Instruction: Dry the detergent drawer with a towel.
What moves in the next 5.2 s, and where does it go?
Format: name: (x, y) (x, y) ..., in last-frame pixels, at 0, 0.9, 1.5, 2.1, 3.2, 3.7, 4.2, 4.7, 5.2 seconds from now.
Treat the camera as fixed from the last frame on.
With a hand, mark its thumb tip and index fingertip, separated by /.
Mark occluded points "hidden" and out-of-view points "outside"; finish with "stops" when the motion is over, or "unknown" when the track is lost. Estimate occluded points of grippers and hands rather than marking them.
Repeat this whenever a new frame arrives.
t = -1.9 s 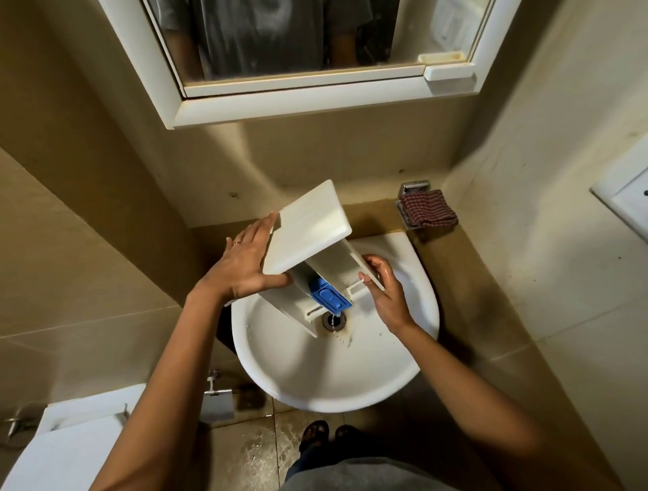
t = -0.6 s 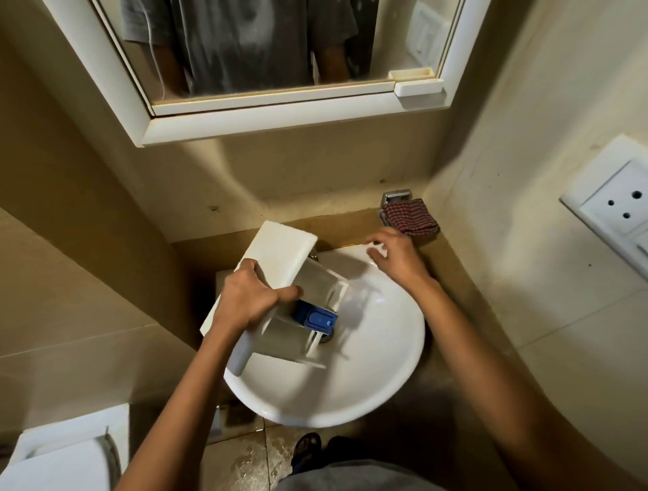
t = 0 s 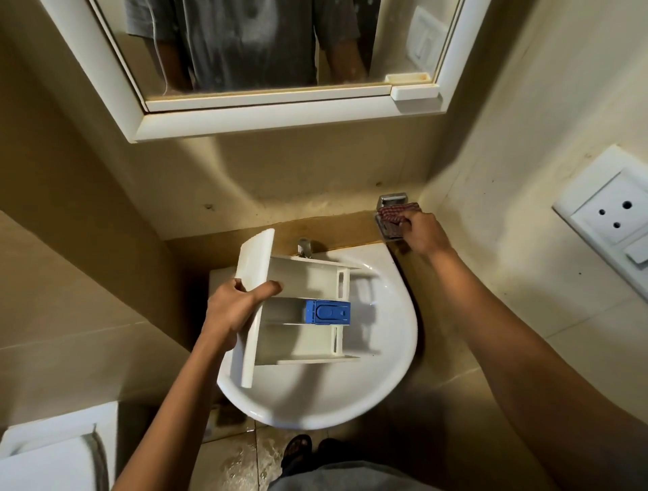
white detergent drawer with blue insert: (292, 310) (272, 327) outside hidden hidden hidden hidden hidden hidden
red checkered towel: (397, 215) (356, 250) (174, 380) outside hidden hidden hidden hidden hidden
left hand: (279, 282)/(260, 292) (234, 316)/(222, 341) outside unknown
right hand: (404, 223)/(397, 218) (358, 230)/(361, 228) (177, 365)/(169, 354) outside unknown

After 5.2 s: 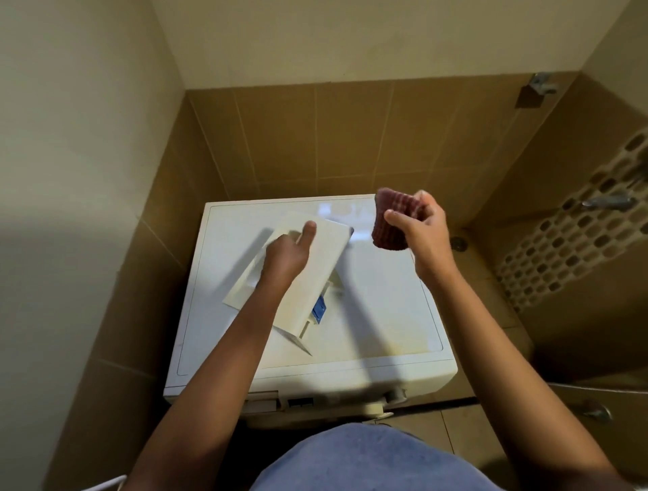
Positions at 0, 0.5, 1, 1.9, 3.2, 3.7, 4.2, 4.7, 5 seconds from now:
white detergent drawer with blue insert: (301, 281) (301, 295) (307, 284) (306, 283) (309, 273) (306, 279) (310, 275) (316, 282) (315, 279)
red checkered towel: (393, 219) (312, 266) (306, 262) (322, 244) (290, 301) (291, 242) (279, 285) (328, 244) (308, 281)
left hand: (311, 220)/(295, 247) (279, 223)/(303, 243) (258, 250)/(271, 263) (240, 246)/(271, 261) (227, 242)/(269, 254) (236, 239)/(271, 256) (225, 244)/(260, 251) (281, 259)/(278, 253) (277, 257)/(277, 253)
right hand: (389, 217)/(408, 213) (301, 243)/(308, 234) (294, 255)/(303, 224) (313, 230)/(333, 200) (273, 301)/(277, 282) (281, 225)/(301, 196) (267, 281)/(264, 246) (324, 229)/(342, 205) (283, 309)/(314, 277)

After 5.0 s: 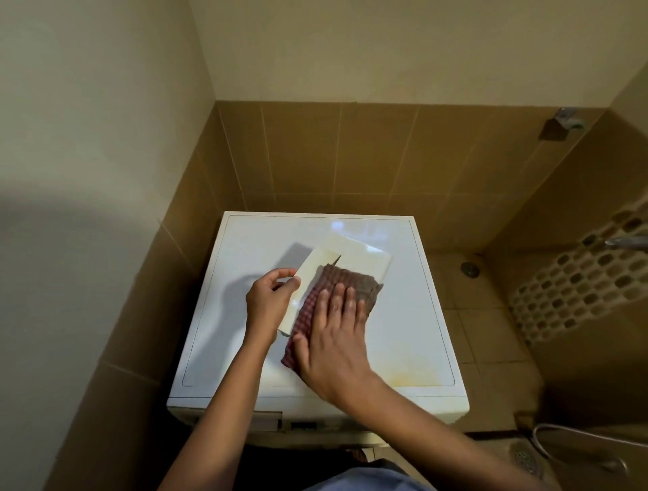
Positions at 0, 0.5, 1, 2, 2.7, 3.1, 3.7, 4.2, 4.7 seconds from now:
white detergent drawer with blue insert: (332, 302) (329, 307) (324, 302) (324, 299) (316, 303) (304, 304) (310, 318) (320, 315) (322, 317)
red checkered towel: (326, 304) (337, 255) (312, 334) (284, 336) (297, 325) (302, 346) (298, 292) (310, 358) (321, 372)
left hand: (295, 276)/(296, 272) (292, 278)/(295, 270) (278, 276)/(291, 281) (227, 271)/(268, 277) (303, 274)/(299, 295) (281, 284)/(287, 296) (280, 301)/(290, 302) (290, 322)/(300, 313) (287, 322)/(297, 320)
right hand: (300, 332)/(331, 299) (316, 256)/(354, 229) (295, 298)/(310, 260) (249, 326)/(273, 279) (274, 361)/(266, 336) (307, 376)/(289, 366) (281, 282)/(304, 248) (296, 356)/(305, 319) (304, 371)/(305, 347)

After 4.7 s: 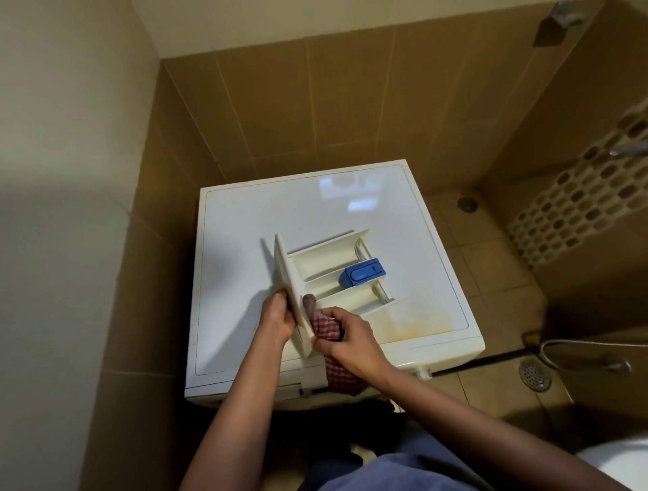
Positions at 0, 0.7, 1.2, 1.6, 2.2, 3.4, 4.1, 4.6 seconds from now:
white detergent drawer with blue insert: (324, 284) (327, 279) (322, 251) (312, 262) (311, 262) (293, 250) (309, 256) (310, 259)
red checkered towel: (331, 342) (319, 312) (313, 309) (311, 323) (270, 309) (339, 305) (354, 252) (351, 280)
left hand: (289, 296)/(298, 292) (281, 259)/(311, 278) (305, 278)/(310, 289) (276, 286)/(308, 299) (279, 314)/(273, 288) (314, 224)/(266, 212) (346, 255)/(302, 210) (361, 266)/(320, 212)
right hand: (314, 344)/(311, 320) (303, 309)/(299, 281) (326, 324)/(304, 287) (325, 339)/(304, 314) (262, 316)/(255, 294) (357, 280)/(341, 269) (352, 243)/(353, 244) (358, 251)/(345, 246)

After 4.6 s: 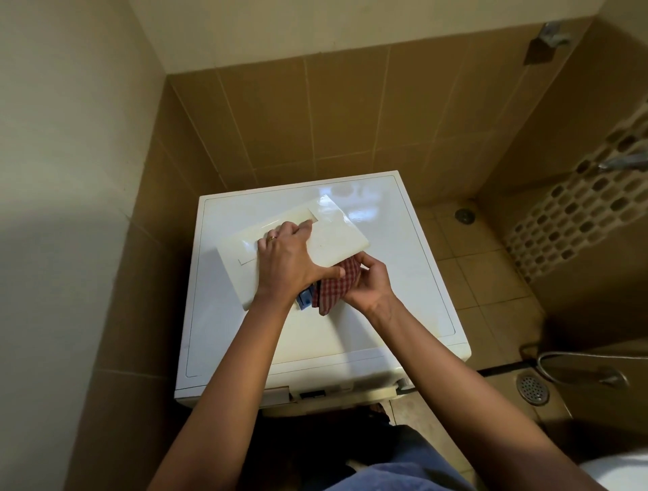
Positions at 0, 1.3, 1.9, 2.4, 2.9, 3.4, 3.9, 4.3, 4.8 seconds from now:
white detergent drawer with blue insert: (298, 263) (294, 267) (303, 264) (330, 257) (320, 265) stops
red checkered towel: (337, 283) (336, 233) (364, 245) (319, 265) (348, 243) (306, 248) (328, 246) (355, 238) (292, 255)
left hand: (346, 270)/(308, 219) (345, 264)/(312, 222) (345, 268)/(314, 225) (294, 206)/(302, 232) (287, 247)/(285, 256) (282, 240)/(286, 256) (281, 237)/(285, 253) (281, 240)/(284, 256) (281, 238)/(288, 253)
right hand: (344, 256)/(331, 251) (344, 236)/(340, 209) (342, 226)/(349, 230) (311, 235)/(307, 227) (336, 235)/(330, 220) (310, 254)/(305, 239) (305, 253)/(302, 230) (355, 232)/(348, 214) (294, 255)/(285, 234)

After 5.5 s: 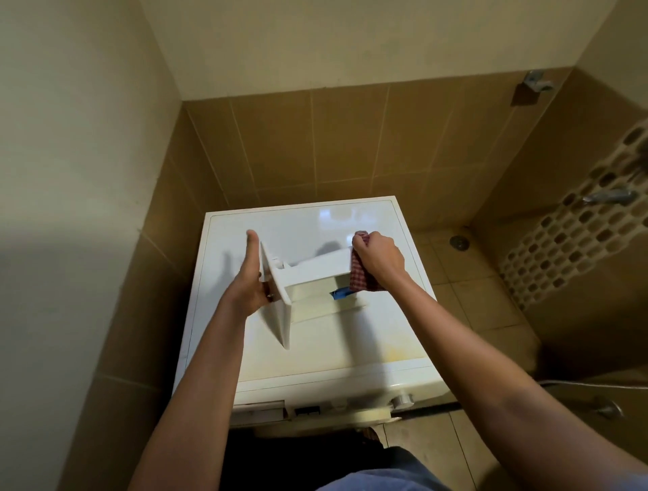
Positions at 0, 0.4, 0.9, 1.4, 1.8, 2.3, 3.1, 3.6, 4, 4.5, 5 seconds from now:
white detergent drawer with blue insert: (316, 284) (316, 275) (323, 296) (318, 305) (318, 300) (318, 297) (313, 296) (312, 296) (315, 295) (315, 296) (311, 299)
red checkered towel: (360, 265) (370, 270) (381, 303) (343, 283) (329, 309) (336, 306) (335, 274) (333, 282) (294, 283) (307, 304) (333, 301)
left hand: (256, 227)/(279, 259) (271, 237)/(285, 260) (281, 291)/(289, 293) (286, 310)/(289, 314) (270, 290)/(278, 300) (270, 290)/(278, 303) (268, 291)/(281, 303) (266, 293)/(279, 305) (266, 296)/(276, 301) (265, 296)/(276, 302) (266, 296)/(286, 310)
right hand: (361, 237)/(367, 251) (371, 254)/(374, 260) (391, 283)/(385, 286) (346, 278)/(337, 275) (312, 320)/(308, 295) (301, 308)/(298, 283) (332, 263)/(328, 261) (320, 260)/(319, 258) (292, 281)/(281, 279) (310, 321)/(305, 300) (337, 298)/(333, 287)

